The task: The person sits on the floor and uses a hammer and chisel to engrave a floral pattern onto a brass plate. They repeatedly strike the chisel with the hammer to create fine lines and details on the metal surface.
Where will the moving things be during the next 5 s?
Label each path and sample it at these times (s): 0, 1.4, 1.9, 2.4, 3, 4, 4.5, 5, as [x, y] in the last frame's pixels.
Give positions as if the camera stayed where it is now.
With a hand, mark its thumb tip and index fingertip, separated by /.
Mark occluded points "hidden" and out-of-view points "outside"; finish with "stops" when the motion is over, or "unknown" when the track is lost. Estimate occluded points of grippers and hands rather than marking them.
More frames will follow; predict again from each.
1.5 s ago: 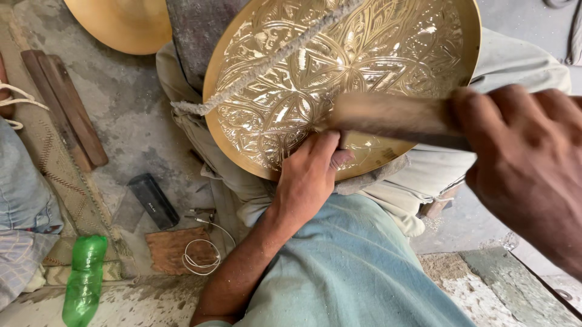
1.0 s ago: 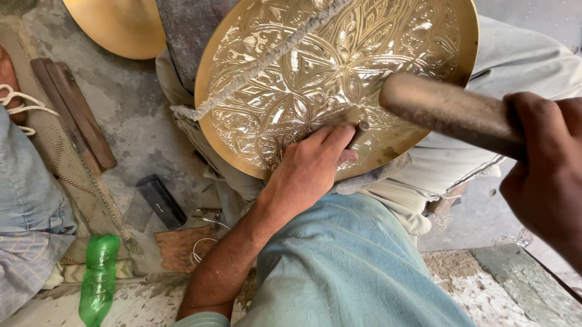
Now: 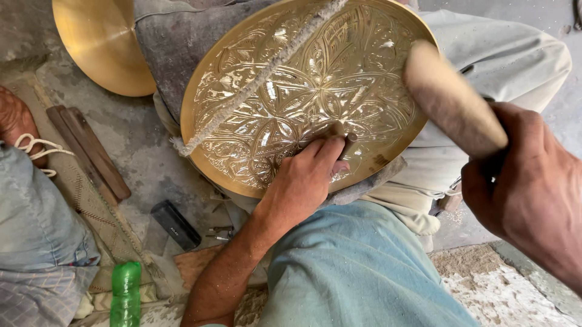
wooden mallet stick: [473, 127] [441, 137] [562, 123] [499, 170] [507, 183] [502, 151] [541, 121] [464, 134]
small engraving chisel: [346, 147] [326, 155] [241, 188] [231, 227] [205, 214] [237, 220] [321, 155] [332, 151]
engraved brass plate: [311, 94] [311, 94] [311, 94] [311, 94] [319, 123] [315, 105] stops
left hand: [349, 164]/[340, 144] [335, 169]/[324, 151] [262, 187]/[245, 179] [243, 228]/[227, 216] [227, 219]/[207, 213] [253, 218]/[246, 216] [339, 166]/[322, 150] [344, 165]/[334, 143]
right hand: [472, 160]/[480, 117] [463, 156]/[475, 110] [505, 162]/[548, 143] [475, 159]/[519, 148] [476, 183]/[512, 174] [473, 154]/[504, 140] [487, 164]/[522, 128] [477, 161]/[490, 108]

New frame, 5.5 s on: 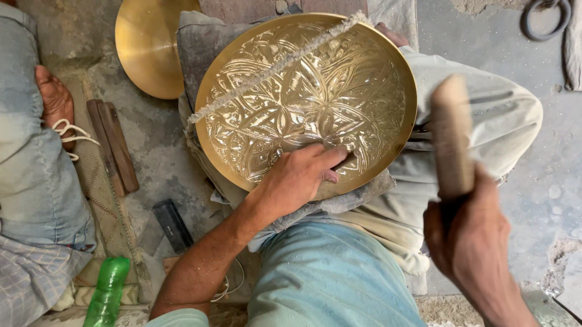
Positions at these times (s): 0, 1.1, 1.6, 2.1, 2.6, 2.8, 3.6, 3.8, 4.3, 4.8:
wooden mallet stick: [455, 173] [440, 200] [418, 195] [392, 126] [329, 110] [312, 116] [315, 124] [315, 125] [340, 133] [478, 167]
small engraving chisel: [343, 162] [342, 170] [292, 159] [273, 155] [269, 161] [268, 166] [269, 169] [270, 167] [280, 167] [330, 154]
left hand: [334, 175]/[349, 152] [330, 180]/[348, 161] [296, 168]/[296, 148] [286, 163]/[267, 158] [283, 165]/[266, 164] [282, 165]/[267, 170] [282, 167]/[268, 174] [284, 166]/[270, 177] [291, 169]/[276, 161] [328, 170]/[331, 140]
right hand: [440, 201]/[475, 162] [422, 225]/[449, 204] [419, 223]/[433, 171] [414, 128]/[383, 86] [350, 117]/[335, 87] [335, 111]/[304, 84] [341, 119]/[320, 91] [334, 119]/[309, 89] [389, 143]/[341, 110] [444, 187]/[473, 180]

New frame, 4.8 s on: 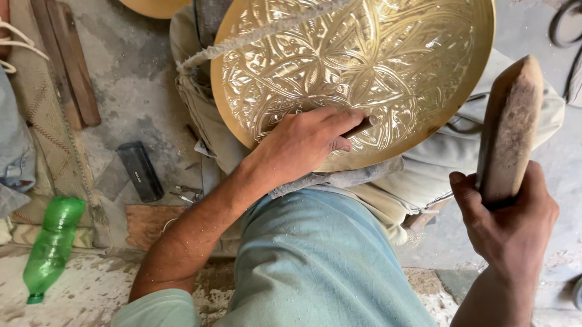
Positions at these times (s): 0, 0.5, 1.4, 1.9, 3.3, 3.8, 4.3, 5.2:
wooden mallet stick: [502, 168] [465, 162] [464, 146] [455, 148] [404, 89] [424, 122] [472, 168] [455, 175]
small engraving chisel: [359, 128] [362, 130] [351, 125] [351, 122] [301, 121] [307, 120] [345, 130] [352, 130]
left hand: [353, 145]/[365, 113] [346, 145]/[366, 119] [343, 143]/[352, 115] [339, 141]/[345, 121] [315, 134]/[297, 112] [320, 137]/[304, 111] [341, 143]/[349, 114] [336, 143]/[350, 121]
right hand: [461, 181]/[492, 179] [436, 172]/[474, 155] [452, 166]/[484, 139] [451, 176]/[473, 149] [441, 100]/[406, 48] [460, 146]/[435, 95] [487, 193]/[492, 144] [460, 181]/[462, 142]

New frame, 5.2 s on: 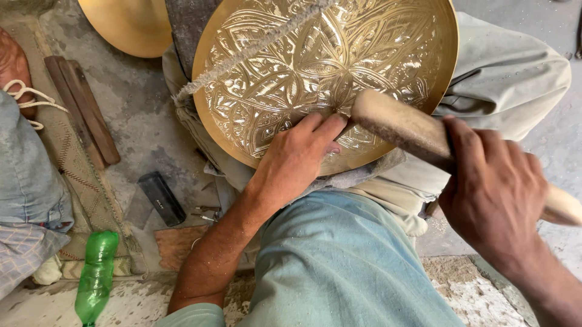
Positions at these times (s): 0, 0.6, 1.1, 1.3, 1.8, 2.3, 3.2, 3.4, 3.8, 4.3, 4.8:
wooden mallet stick: [459, 154] [458, 111] [385, 107] [406, 101] [413, 113] [384, 112] [474, 135] [474, 133] [467, 160] [500, 114] [447, 132]
small engraving chisel: [346, 127] [298, 134] [300, 131] [301, 130] [293, 139] [310, 136] [340, 130] [350, 135] [346, 134] [332, 133] [334, 128]
left hand: [334, 143]/[343, 119] [315, 138]/[299, 125] [312, 137]/[295, 127] [314, 137]/[296, 131] [309, 139]/[292, 130] [312, 140]/[295, 134] [334, 144]/[338, 123] [336, 148]/[345, 131] [335, 149]/[347, 128] [339, 149]/[335, 123] [335, 145]/[336, 117]
right hand: [465, 160]/[460, 120] [480, 116]/[467, 71] [426, 113]/[389, 60] [442, 111]/[410, 60] [446, 122]/[425, 73] [409, 109]/[388, 67] [469, 156]/[485, 111] [465, 156]/[485, 116] [466, 155]/[462, 126] [463, 150]/[502, 113] [467, 148]/[472, 116]

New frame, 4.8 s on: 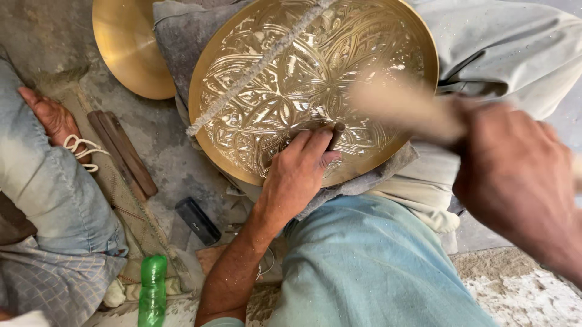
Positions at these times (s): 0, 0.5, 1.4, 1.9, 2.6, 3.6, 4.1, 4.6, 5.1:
wooden mallet stick: [450, 125] [455, 117] [449, 123] [451, 125] [443, 130] [426, 120] [415, 122] [443, 105] [424, 95]
small engraving chisel: [334, 139] [328, 142] [324, 142] [322, 146] [320, 148] [317, 145] [315, 147] [308, 148] [317, 146]
left hand: [337, 154]/[333, 128] [337, 155]/[328, 133] [336, 154]/[322, 136] [333, 154]/[320, 137] [332, 154]/[319, 136] [327, 151]/[311, 138] [326, 151]/[312, 140] [323, 155]/[309, 133] [328, 152]/[317, 135]
right hand: [474, 138]/[474, 105] [458, 137]/[478, 72] [459, 137]/[459, 86] [470, 130]/[454, 81] [449, 136]/[436, 105] [440, 125]/[424, 91] [438, 138]/[426, 83] [484, 130]/[453, 75] [452, 116]/[426, 69]

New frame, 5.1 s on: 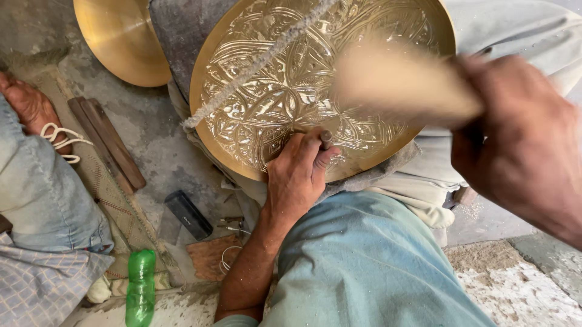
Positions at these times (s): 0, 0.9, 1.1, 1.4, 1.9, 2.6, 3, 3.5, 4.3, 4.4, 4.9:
wooden mallet stick: [446, 93] [446, 119] [441, 128] [446, 94] [413, 105] [477, 120] [467, 147] hidden hidden hidden [557, 159]
small engraving chisel: [326, 143] [326, 149] [321, 147] [313, 144] [306, 150] [295, 160] [188, 203] [212, 249] [257, 230] [264, 226] [307, 159]
left hand: [337, 149]/[326, 131] [338, 148]/[331, 125] [330, 149]/[321, 131] [327, 147]/[311, 136] [326, 147]/[312, 136] [308, 159]/[299, 153] [203, 198]/[185, 195] [228, 248]/[214, 244] [271, 235]/[257, 220] [279, 232]/[265, 218] [325, 160]/[307, 159]
right hand: [473, 117]/[452, 66] [475, 132]/[443, 81] [467, 138]/[441, 92] [469, 115]/[457, 66] [454, 109]/[408, 65] [506, 142]/[481, 95] [459, 150]/[516, 125] [318, 180]/[385, 141] [383, 187]/[412, 163] [392, 183]/[422, 148] [501, 183]/[544, 148]

